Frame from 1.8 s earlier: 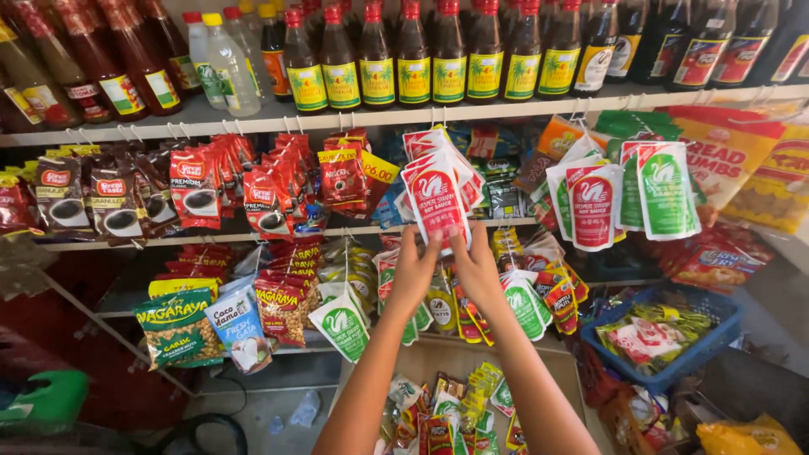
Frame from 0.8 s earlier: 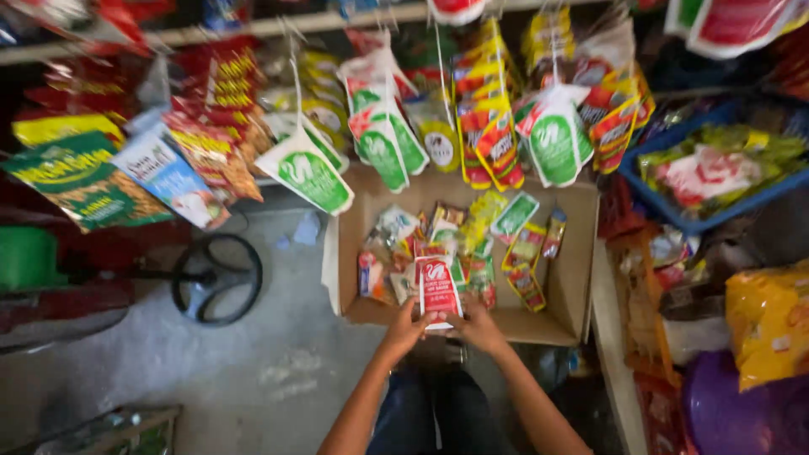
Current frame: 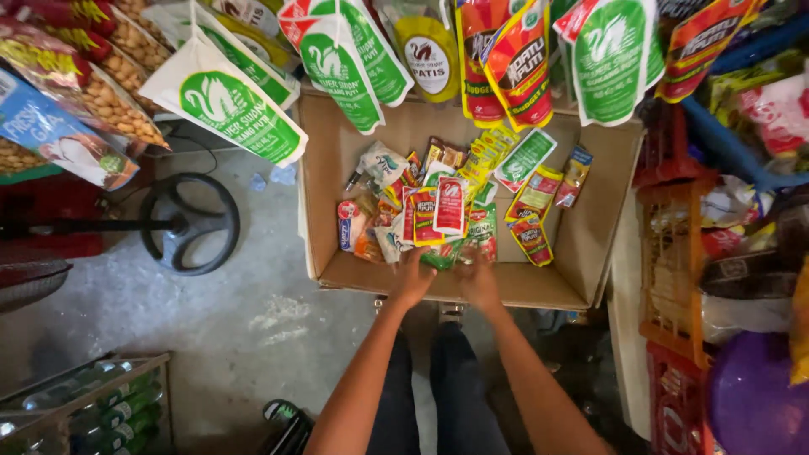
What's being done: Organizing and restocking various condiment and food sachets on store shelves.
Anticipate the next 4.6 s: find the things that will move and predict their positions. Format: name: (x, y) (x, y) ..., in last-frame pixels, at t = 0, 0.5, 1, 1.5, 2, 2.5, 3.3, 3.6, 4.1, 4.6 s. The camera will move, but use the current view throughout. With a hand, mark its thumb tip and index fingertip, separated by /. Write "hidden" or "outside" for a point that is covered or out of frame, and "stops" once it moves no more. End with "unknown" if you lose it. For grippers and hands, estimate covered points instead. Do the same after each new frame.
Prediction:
red and white soy sauce pouch: hidden hidden hidden outside hidden outside (441, 231) (423, 197) stops
left hand: (435, 271)/(427, 245) (439, 247)/(441, 212) (484, 80)/outside outside unknown
right hand: (459, 272)/(463, 251) (451, 239)/(451, 213) outside outside unknown

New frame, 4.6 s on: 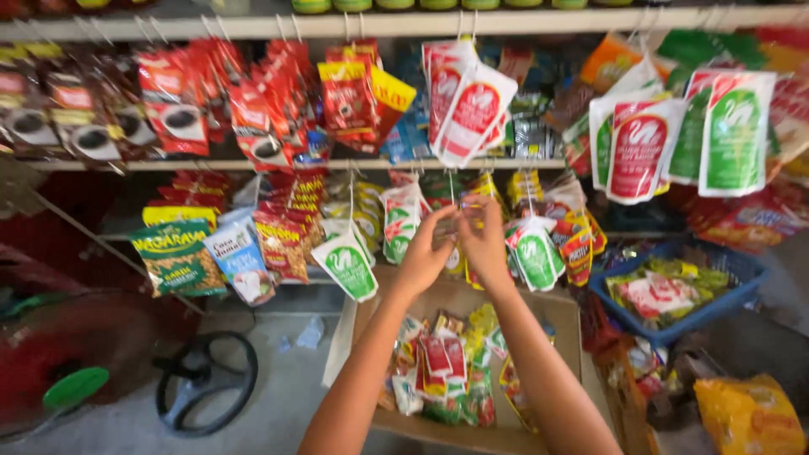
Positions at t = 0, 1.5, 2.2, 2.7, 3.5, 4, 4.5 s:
red and white soy sauce pouch: (473, 116) (510, 98) (482, 315) (465, 368) (457, 346) (452, 332) (452, 332)
red and white soy sauce pouch: (442, 86) (442, 86) (442, 86) (442, 86) (442, 86) (442, 86) (473, 89)
left hand: (455, 240)/(453, 209) (490, 127)/(483, 91) (491, 358)/(469, 310) (464, 392)/(452, 368) (466, 330)/(459, 300) (466, 185)/(465, 147) (454, 140)/(427, 117)
right hand: (457, 220)/(465, 201) (518, 124)/(523, 117) (477, 332)/(467, 326) (463, 385)/(462, 369) (462, 318)/(462, 301) (468, 150)/(479, 130) (481, 114)/(473, 115)

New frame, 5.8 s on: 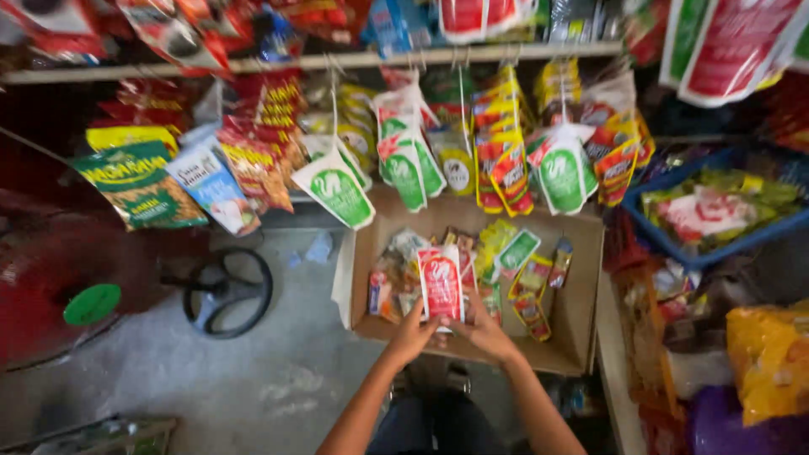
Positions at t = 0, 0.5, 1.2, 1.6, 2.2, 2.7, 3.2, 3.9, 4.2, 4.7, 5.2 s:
red and white soy sauce pouch: (440, 284) (446, 324) (458, 262) (458, 262) (458, 262) (458, 262) (458, 262) (458, 262) (458, 262) hidden hidden
red and white soy sauce pouch: (465, 13) (465, 13) (465, 13) (465, 13) outside outside (495, 94) (452, 323) (449, 281) (446, 259) (446, 259)
left hand: (443, 316)/(437, 294) (441, 347)/(436, 332) (444, 306)/(443, 285) (455, 199)/(456, 160) (433, 122)/(429, 78) (429, 67)/(414, 27) (479, 154)/(465, 101) (453, 344)/(447, 327) (445, 309)/(424, 292) (451, 314)/(448, 289) (467, 168)/(461, 124)
right hand: (444, 326)/(452, 286) (444, 344)/(448, 324) (448, 299)/(443, 289) (467, 187)/(462, 168) outside outside (489, 140)/(513, 89) (455, 344)/(450, 341) (458, 306)/(464, 293) (447, 300)/(448, 288) (471, 119)/(479, 99)

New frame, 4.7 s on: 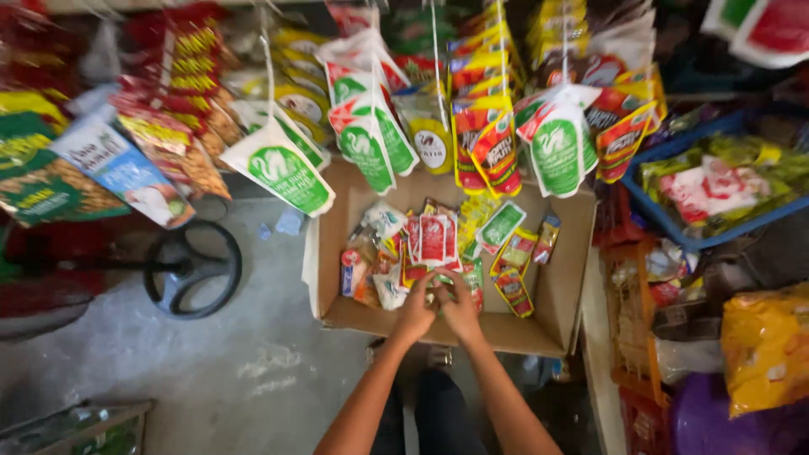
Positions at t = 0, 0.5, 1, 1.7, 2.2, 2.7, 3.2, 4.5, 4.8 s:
red and white soy sauce pouch: outside outside outside outside (458, 218) (445, 302) (423, 228) (423, 228) hidden
left hand: (440, 299)/(437, 271) (458, 144)/(450, 80) (371, 91)/(346, 6) outside (452, 253)/(447, 212) (443, 320)/(439, 307) (425, 278)/(400, 257) (428, 276)/(418, 246) (453, 218)/(449, 182)
right hand: (436, 284)/(437, 270) (464, 71)/(476, 41) outside outside (462, 252)/(472, 201) (447, 324)/(440, 311) (452, 273)/(460, 250) (433, 273)/(441, 244) (456, 217)/(467, 177)

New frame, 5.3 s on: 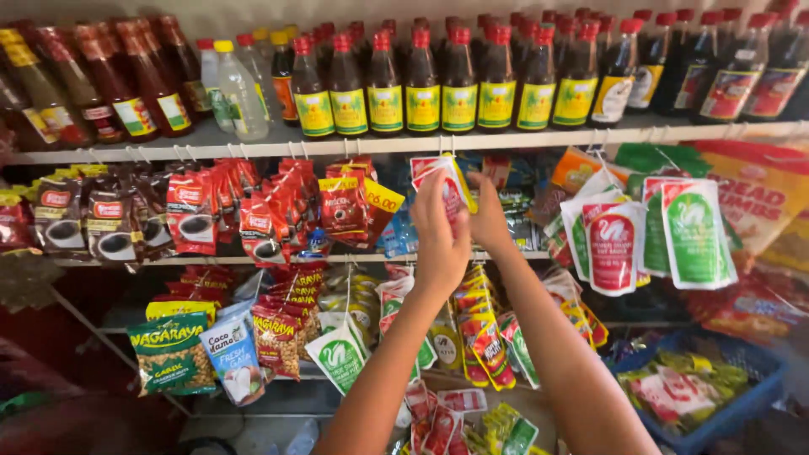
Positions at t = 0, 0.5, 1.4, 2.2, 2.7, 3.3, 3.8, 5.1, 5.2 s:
red and white soy sauce pouch: (445, 192) (441, 198) (455, 236) (448, 220) (443, 315) outside (460, 438) stops
red and white soy sauce pouch: hidden hidden hidden (443, 186) (443, 186) (443, 186) hidden (451, 217) (453, 215)
left hand: (464, 211)/(442, 172) (452, 192)/(449, 187) (454, 196)/(450, 192) (447, 233)/(438, 221) (435, 320)/(432, 305) outside outside (444, 246)/(445, 248) (447, 249)/(446, 244)
right hand: (462, 204)/(474, 174) (447, 181)/(457, 160) (454, 206)/(447, 197) (459, 232)/(477, 222) (442, 357)/(462, 302) outside outside (451, 241)/(468, 228) (453, 240)/(467, 230)

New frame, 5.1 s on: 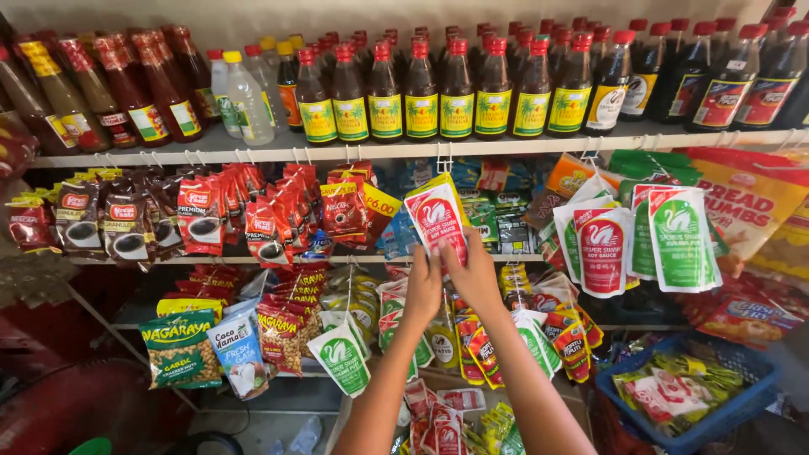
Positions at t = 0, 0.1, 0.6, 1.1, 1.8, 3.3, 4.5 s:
red and white soy sauce pouch: (439, 222) (439, 221) (448, 305) outside (450, 412) stops
yellow UFC ketchup pouch: (445, 182) (445, 182) (445, 182) (445, 182) hidden (442, 213) outside
left hand: (436, 248)/(438, 250) (439, 251)/(439, 247) (444, 332)/(441, 324) outside outside (437, 240)/(417, 226) outside
right hand: (443, 244)/(460, 231) (445, 243)/(458, 233) (453, 334)/(465, 309) outside outside (465, 233)/(465, 232) outside

